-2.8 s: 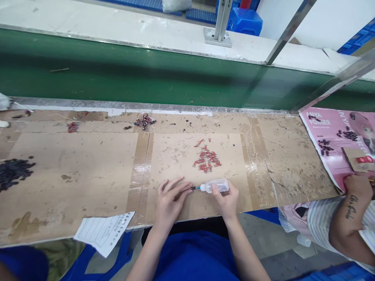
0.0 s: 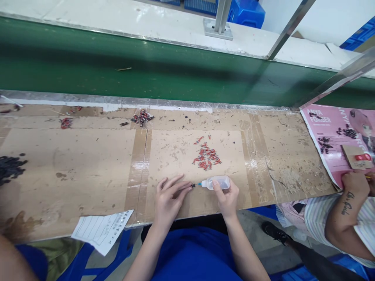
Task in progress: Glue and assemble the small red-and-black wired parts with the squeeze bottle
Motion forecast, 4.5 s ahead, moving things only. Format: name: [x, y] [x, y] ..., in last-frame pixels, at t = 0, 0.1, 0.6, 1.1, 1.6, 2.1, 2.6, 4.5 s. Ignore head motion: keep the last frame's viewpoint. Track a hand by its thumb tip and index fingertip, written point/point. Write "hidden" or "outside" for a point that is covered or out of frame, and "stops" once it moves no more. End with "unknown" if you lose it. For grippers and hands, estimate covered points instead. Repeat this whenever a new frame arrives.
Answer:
clear squeeze bottle with blue tip: [217, 183] [221, 183] [179, 176] [176, 176] stops
small black part: [193, 185] [193, 185] [160, 186] [162, 188] [166, 191] [180, 193] [186, 196] [239, 170]
small red wired part: hidden hidden hidden hidden hidden [185, 192] [189, 195] [243, 170]
left hand: [189, 186]/[191, 186] [189, 185]/[190, 186] [158, 190]/[153, 188] [159, 191]/[154, 188] [164, 195]/[161, 191] [178, 197]/[173, 189] [185, 200]/[178, 187] [68, 178]/[63, 169]
right hand: [212, 180]/[212, 183] [219, 180]/[218, 181] [171, 182]/[184, 173] [192, 161]/[193, 163] [193, 160]/[191, 161] [189, 193]/[182, 192] [188, 195]/[184, 192] [243, 173]/[242, 173]

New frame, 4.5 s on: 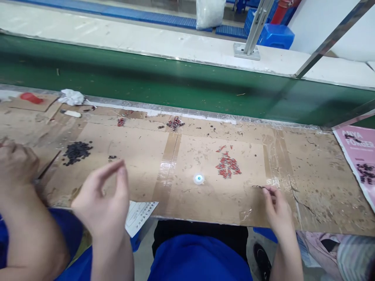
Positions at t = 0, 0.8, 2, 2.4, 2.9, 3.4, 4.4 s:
clear squeeze bottle with blue tip: [199, 180] [199, 180] [226, 193] [223, 194] [222, 194] [224, 193] [234, 192]
small black part: [258, 187] [267, 188] stops
small black part: [112, 157] [127, 159] [200, 195] stops
left hand: [119, 167]/[117, 159] [127, 160]/[131, 157] [195, 196]/[197, 193] [196, 197]/[198, 195] stops
right hand: [262, 190]/[260, 190] [192, 191]/[206, 168] [220, 192]/[223, 191] [216, 193]/[218, 193] [215, 193]/[217, 193] [216, 193]/[219, 192] [225, 192]/[231, 190]

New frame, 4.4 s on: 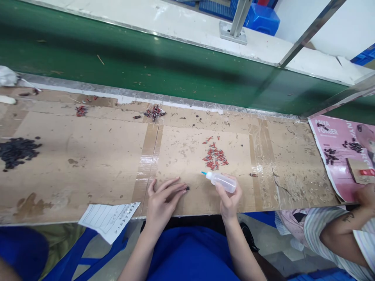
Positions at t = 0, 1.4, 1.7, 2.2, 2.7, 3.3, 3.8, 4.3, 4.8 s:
clear squeeze bottle with blue tip: [223, 182] [192, 183] stops
small black part: [187, 188] [175, 183] [176, 184] [179, 190] [193, 205] [191, 206] stops
small red wired part: hidden hidden hidden [216, 175] [197, 201] [195, 203] stops
left hand: [184, 189]/[185, 189] [172, 186]/[171, 184] [174, 186]/[172, 184] [178, 194]/[173, 189] [191, 208]/[185, 200] [193, 208]/[186, 198] [194, 208]/[188, 202] [193, 208]/[190, 201] [193, 209]/[189, 206]
right hand: [213, 183]/[220, 180] [223, 165]/[220, 166] [223, 166]/[219, 169] [220, 176]/[214, 176] [202, 201]/[195, 202] [197, 205]/[192, 205] [199, 208]/[194, 206] [199, 205]/[193, 205] [196, 206]/[193, 210]

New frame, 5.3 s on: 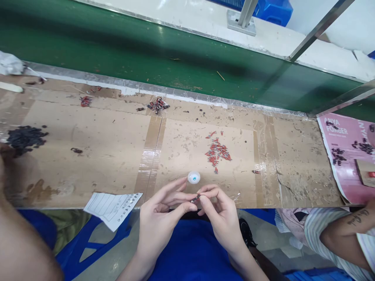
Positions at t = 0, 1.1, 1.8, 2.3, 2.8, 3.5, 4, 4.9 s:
clear squeeze bottle with blue tip: [194, 176] [194, 176] [194, 176] [194, 176] [194, 176] [214, 185] [226, 183] [215, 181]
small black part: [194, 201] [193, 195] [235, 178] [247, 177] stops
small black part: [77, 151] [77, 151] [77, 151] [107, 156] [130, 160] [187, 182] [191, 183] [193, 183]
small red wired part: [197, 198] [198, 194] [239, 179] hidden hidden hidden hidden hidden
left hand: [192, 199]/[185, 180] [195, 197]/[190, 188] [124, 184]/[100, 181] unknown
right hand: [201, 197]/[198, 201] [201, 197]/[197, 200] [242, 182]/[238, 180] [254, 176]/[249, 177] [206, 191]/[217, 172] [207, 193]/[210, 179] [222, 181]/[221, 180] [209, 179]/[210, 181]

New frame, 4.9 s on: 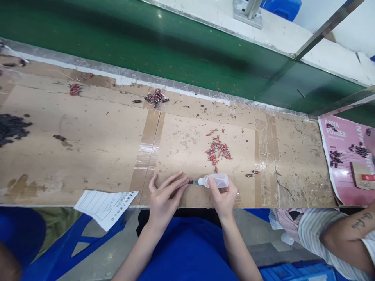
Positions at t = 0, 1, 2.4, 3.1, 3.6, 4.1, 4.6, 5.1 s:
clear squeeze bottle with blue tip: [215, 181] [215, 181] [219, 181] [241, 168] stops
small black part: [191, 182] [191, 181] [191, 181] [189, 182] [185, 180] [192, 184] [194, 189] [194, 189]
small red wired part: hidden hidden hidden hidden [214, 167] [195, 183] [196, 189] [196, 189]
left hand: [185, 183]/[189, 182] [185, 184]/[189, 182] [184, 184]/[188, 182] [184, 183]/[187, 184] [180, 183]/[183, 180] [186, 189]/[192, 184] [190, 190]/[193, 189] [191, 190]/[193, 189]
right hand: [209, 178]/[209, 180] [208, 178]/[209, 180] [213, 179]/[213, 180] [233, 177]/[246, 180] [218, 170]/[213, 169] [200, 186]/[191, 183] [196, 190]/[198, 182] [196, 190]/[197, 184]

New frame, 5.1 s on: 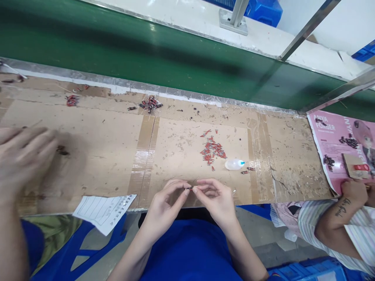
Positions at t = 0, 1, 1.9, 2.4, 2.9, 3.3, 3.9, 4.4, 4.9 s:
clear squeeze bottle with blue tip: [234, 164] [234, 164] [234, 162] [232, 166] [237, 174] [222, 178] [217, 177] stops
small black part: [191, 188] [214, 187] [254, 172] stops
small black part: [60, 148] [60, 148] [99, 154] [182, 170] [192, 178] [193, 176] stops
small red wired part: [193, 188] [217, 185] hidden hidden hidden hidden hidden hidden hidden
left hand: [188, 190]/[190, 189] [194, 191]/[197, 178] [99, 149]/[99, 151] [181, 170]/[183, 169] [188, 177]/[191, 172] [188, 177]/[190, 177] stops
right hand: [193, 189]/[194, 184] [219, 189]/[219, 183] [223, 163]/[233, 155] [223, 171]/[226, 160] [242, 176]/[231, 171] [217, 175]/[215, 175] [211, 176]/[210, 176] stops

